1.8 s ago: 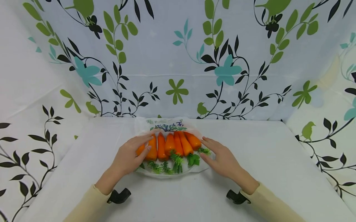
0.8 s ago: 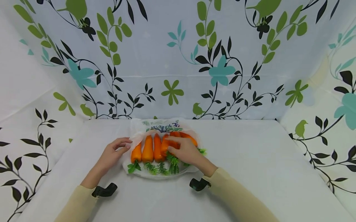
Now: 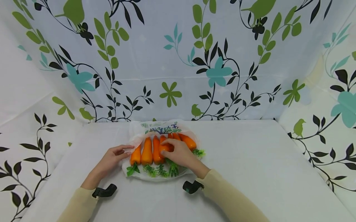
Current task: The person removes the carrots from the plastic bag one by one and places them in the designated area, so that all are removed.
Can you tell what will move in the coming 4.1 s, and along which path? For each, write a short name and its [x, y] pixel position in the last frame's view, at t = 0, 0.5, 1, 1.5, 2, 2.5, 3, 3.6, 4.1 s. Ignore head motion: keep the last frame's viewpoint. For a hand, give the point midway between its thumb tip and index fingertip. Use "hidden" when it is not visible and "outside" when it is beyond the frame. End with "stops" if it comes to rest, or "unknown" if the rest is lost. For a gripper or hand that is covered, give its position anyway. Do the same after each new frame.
orange carrot with feathery leaves: [164, 146] [162, 145] [161, 145] [163, 144] [177, 144] [192, 142] [203, 138] [211, 140] [209, 142]
right hand: [158, 148] [158, 149] [159, 148] [164, 147] [178, 147] [194, 145] [206, 141] [211, 140] [208, 145]

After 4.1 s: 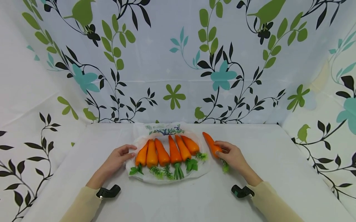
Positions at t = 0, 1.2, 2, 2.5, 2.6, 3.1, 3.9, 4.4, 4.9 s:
right hand: [211, 148] [208, 144] [192, 142] [187, 144] [187, 144] [187, 147] [186, 148] [187, 149] [190, 151]

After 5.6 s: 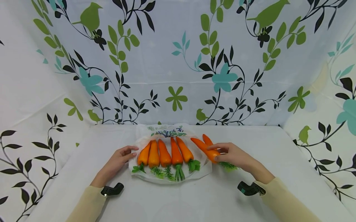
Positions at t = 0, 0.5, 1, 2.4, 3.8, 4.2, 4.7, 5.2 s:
orange carrot with light green sprigs: [206, 150] [218, 148] [224, 147] stops
right hand: [208, 153] [220, 151] [224, 150] [223, 150] [194, 148] [187, 151] [183, 156] [182, 157]

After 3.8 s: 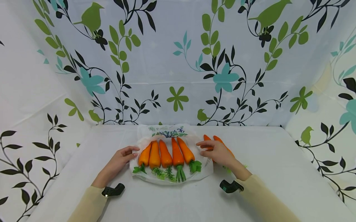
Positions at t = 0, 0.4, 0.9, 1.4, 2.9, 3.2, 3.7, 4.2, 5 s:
orange carrot with broad leaves: [186, 151] [186, 151] [186, 151] [186, 151] [196, 150] [202, 152] [214, 148] [226, 143] [233, 145]
right hand: [196, 149] [188, 151] [184, 156] [183, 157] [196, 157] [202, 160] [215, 156] [225, 149] [231, 150]

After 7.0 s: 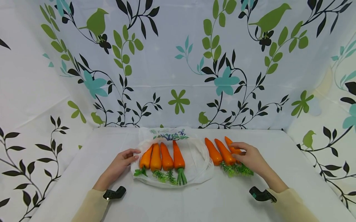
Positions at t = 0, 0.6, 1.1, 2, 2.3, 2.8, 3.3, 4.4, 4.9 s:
dark orange carrot with green stalks: [178, 155] [178, 155] [178, 155] [179, 154] [178, 155] [177, 156] [178, 156] [186, 153] [198, 155]
right hand: [227, 150] [209, 154] [193, 155] [178, 158] [175, 161] [174, 163] [174, 162] [183, 158] [197, 160]

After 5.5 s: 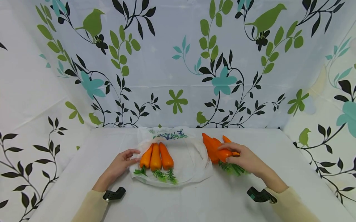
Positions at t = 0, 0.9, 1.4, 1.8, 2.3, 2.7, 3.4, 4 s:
dark orange carrot with green stalks: [217, 148] [245, 145] [246, 148] [244, 149] [242, 148] stops
right hand: [219, 154] [243, 148] [244, 153] [243, 154] [244, 151] [246, 146] [223, 148] [195, 152]

